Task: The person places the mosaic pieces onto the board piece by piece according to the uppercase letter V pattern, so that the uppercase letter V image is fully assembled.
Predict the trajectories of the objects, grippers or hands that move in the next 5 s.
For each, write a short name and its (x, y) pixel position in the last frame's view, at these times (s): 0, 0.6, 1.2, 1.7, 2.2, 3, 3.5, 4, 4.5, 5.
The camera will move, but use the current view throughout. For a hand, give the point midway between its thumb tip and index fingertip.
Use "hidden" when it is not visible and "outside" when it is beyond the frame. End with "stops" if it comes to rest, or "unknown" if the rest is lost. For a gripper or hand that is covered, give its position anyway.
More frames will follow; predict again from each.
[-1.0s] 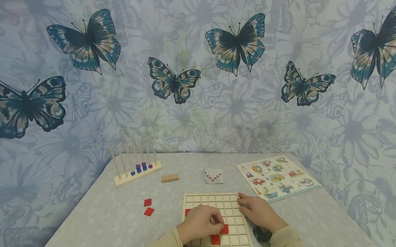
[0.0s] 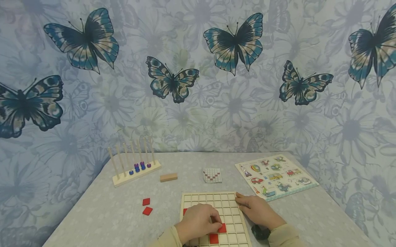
left hand: (217, 226) (217, 225) (170, 197) (137, 202) (142, 208) stops

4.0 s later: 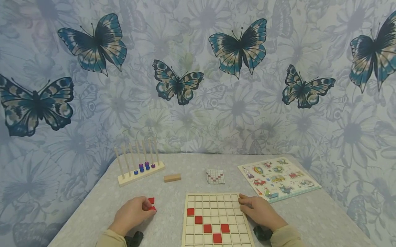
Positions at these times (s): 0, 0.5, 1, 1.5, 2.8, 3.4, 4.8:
red square mosaic tile: (152, 209) (153, 208) (154, 208) (154, 209) (155, 209) (160, 207) (218, 211)
left hand: (148, 211) (149, 210) (149, 208) (149, 208) (150, 207) (154, 205) (213, 207)

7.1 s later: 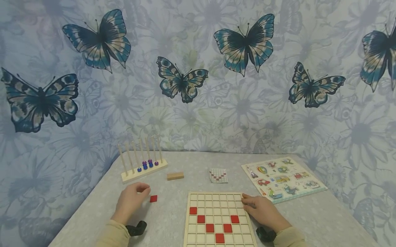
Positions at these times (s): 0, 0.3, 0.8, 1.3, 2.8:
red square mosaic tile: (153, 198) (153, 198) (154, 198) (154, 198) (214, 207)
left hand: (146, 187) (145, 192) (148, 198) (147, 196) (208, 204)

